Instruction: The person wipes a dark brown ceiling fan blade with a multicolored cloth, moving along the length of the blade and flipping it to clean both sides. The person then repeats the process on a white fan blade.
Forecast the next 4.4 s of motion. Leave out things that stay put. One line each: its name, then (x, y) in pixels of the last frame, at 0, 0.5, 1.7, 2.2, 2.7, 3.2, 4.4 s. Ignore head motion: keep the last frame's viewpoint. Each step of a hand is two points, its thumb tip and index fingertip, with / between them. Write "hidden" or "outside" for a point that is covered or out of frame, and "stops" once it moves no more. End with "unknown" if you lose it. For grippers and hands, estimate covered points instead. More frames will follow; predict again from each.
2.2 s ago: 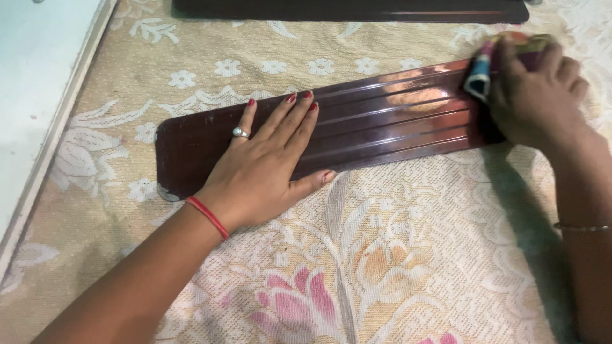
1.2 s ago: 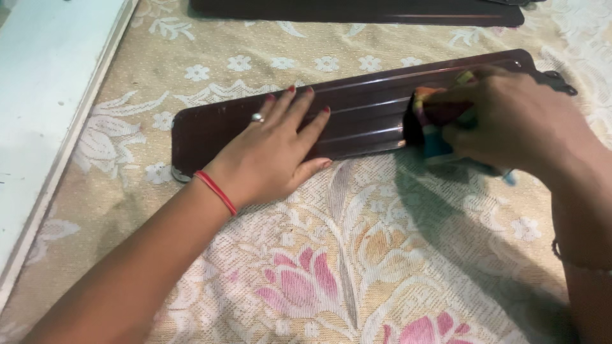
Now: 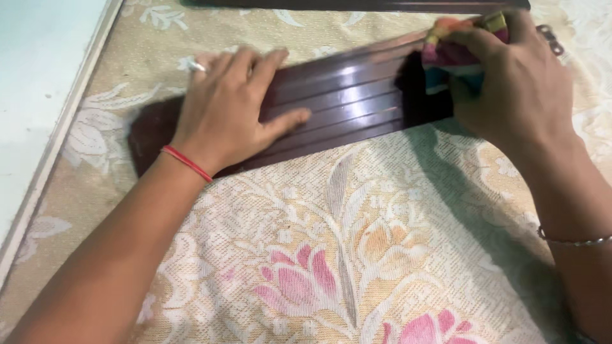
multicolored striped cloth: (454, 55) (476, 47) (435, 71) (456, 69) (543, 50) (505, 107) (538, 112)
left hand: (311, 116)/(279, 48) (300, 154)/(284, 68) (326, 162)/(301, 79) (363, 157)/(311, 75) (356, 156)/(319, 83) stops
right hand: (460, 81)/(458, 30) (476, 78)/(483, 34) (406, 94)/(412, 58) (439, 93)/(445, 55) (505, 48)/(497, 35) (494, 106)/(493, 104) (519, 122)/(531, 84)

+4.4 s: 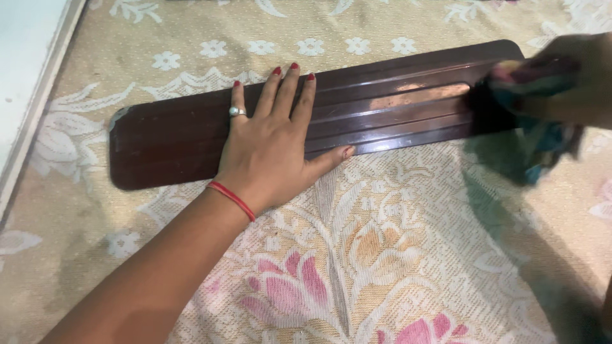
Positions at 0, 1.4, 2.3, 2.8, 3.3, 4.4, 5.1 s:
multicolored striped cloth: (535, 100) (549, 119) (464, 76) (491, 35) (445, 75) (376, 77) (331, 95)
left hand: (348, 151)/(304, 80) (344, 152)/(301, 81) (346, 153)/(302, 82) (347, 154)/(303, 83) (346, 154)/(303, 82) (370, 141)/(344, 75) (349, 138)/(349, 84)
right hand: (516, 112)/(528, 71) (521, 131)/(540, 110) (478, 132)/(458, 72) (494, 76)/(487, 25) (468, 119)/(448, 86) (401, 101)/(384, 47) (410, 136)/(424, 50)

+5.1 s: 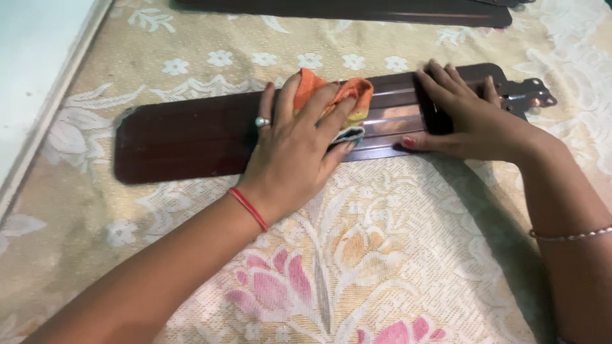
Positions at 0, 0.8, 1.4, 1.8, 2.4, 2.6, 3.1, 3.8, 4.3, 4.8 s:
multicolored striped cloth: (333, 105) (331, 87) (387, 80) (312, 78) (356, 121) (323, 120) (311, 116) (294, 86) (279, 75) (342, 83)
left hand: (349, 146)/(349, 96) (341, 123)/(343, 83) (394, 101)/(402, 89) (323, 105)/(323, 86) (356, 158)/(371, 138) (328, 163)/(339, 141) (304, 153)/(309, 99) (301, 107)/(313, 75) (283, 98)/(286, 72) (342, 107)/(352, 92)
right hand: (406, 148)/(420, 71) (396, 162)/(425, 79) (393, 153)/(412, 70) (385, 153)/(409, 68) (391, 174)/(397, 73) (388, 172)/(398, 75) (341, 159)/(365, 74) (354, 140)/(365, 86) (355, 139)/(372, 84) (356, 144)/(371, 86)

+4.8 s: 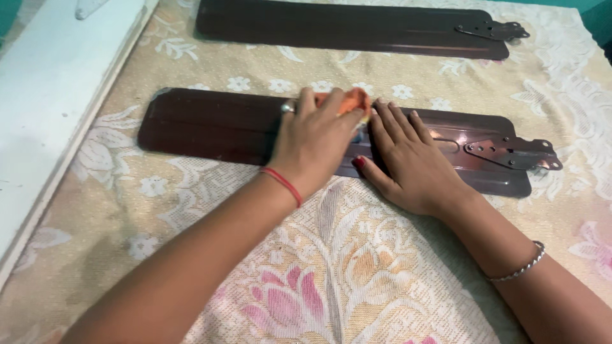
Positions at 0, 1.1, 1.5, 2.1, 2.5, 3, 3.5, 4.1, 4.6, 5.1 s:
multicolored striped cloth: (349, 107) (271, 99) (182, 89) (310, 139) (212, 102) (326, 147) (242, 140) (271, 108) (179, 97) (281, 133)
left hand: (349, 129)/(358, 115) (270, 122)/(277, 105) (191, 113)/(190, 92) (301, 177)/(316, 153) (210, 129)/(212, 108) (296, 164)/(322, 154) (209, 169)/(233, 164) (233, 139)/(256, 123) (163, 124)/(175, 111) (268, 164)/(274, 146)
right hand: (362, 162)/(376, 110) (355, 168)/(354, 116) (356, 170)/(355, 117) (357, 174)/(359, 116) (356, 173)/(356, 118) stops

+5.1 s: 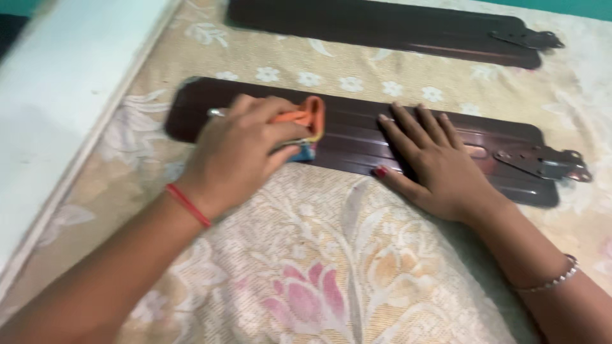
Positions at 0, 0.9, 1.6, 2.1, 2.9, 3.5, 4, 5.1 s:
dark brown fan blade: (363, 138) (363, 138) (368, 141) (383, 131) (390, 29) outside (375, 0) (374, 17)
multicolored striped cloth: (301, 126) (170, 190) (193, 168) stops
left hand: (297, 154)/(304, 136) (188, 175)/(170, 151) (261, 172)/(232, 81) (267, 165)/(241, 65) (292, 78)/outside (315, 19)/outside (282, 25)/outside (298, 34)/outside
right hand: (380, 173)/(384, 115) (380, 171)/(384, 112) (436, 201)/(449, 106) (441, 149)/(479, 101) (471, 98)/outside (480, 46)/outside (435, 50)/outside (445, 58)/(444, 23)

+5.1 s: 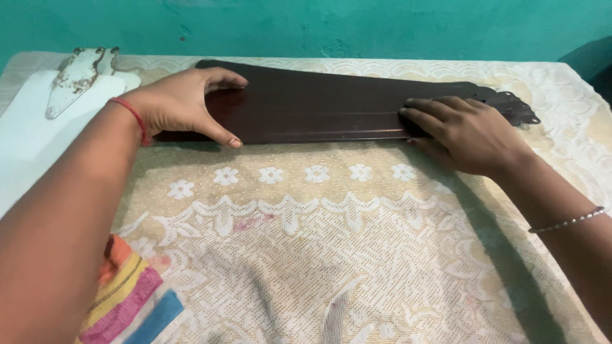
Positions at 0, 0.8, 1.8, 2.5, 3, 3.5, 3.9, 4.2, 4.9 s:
dark brown fan blade: (325, 113) (357, 95) (368, 90) (357, 89) stops
white fan blades: (38, 148) (38, 148) (38, 148) outside outside outside outside outside outside
dark brown fan blade: hidden hidden hidden hidden hidden hidden (14, 342) (4, 343) (80, 208)
left hand: (237, 150)/(243, 82) (270, 123)/(276, 52) (266, 137)/(250, 68) (92, 226)/(19, 155) outside outside (24, 266)/outside outside (17, 256)/outside
right hand: (411, 145)/(404, 107) (447, 130)/(461, 90) (456, 135)/(463, 88) (161, 261)/(147, 202) (65, 229)/(58, 219) (54, 229)/(36, 239) (56, 215)/(33, 219) (36, 216)/(30, 221) (132, 140)/(126, 141)

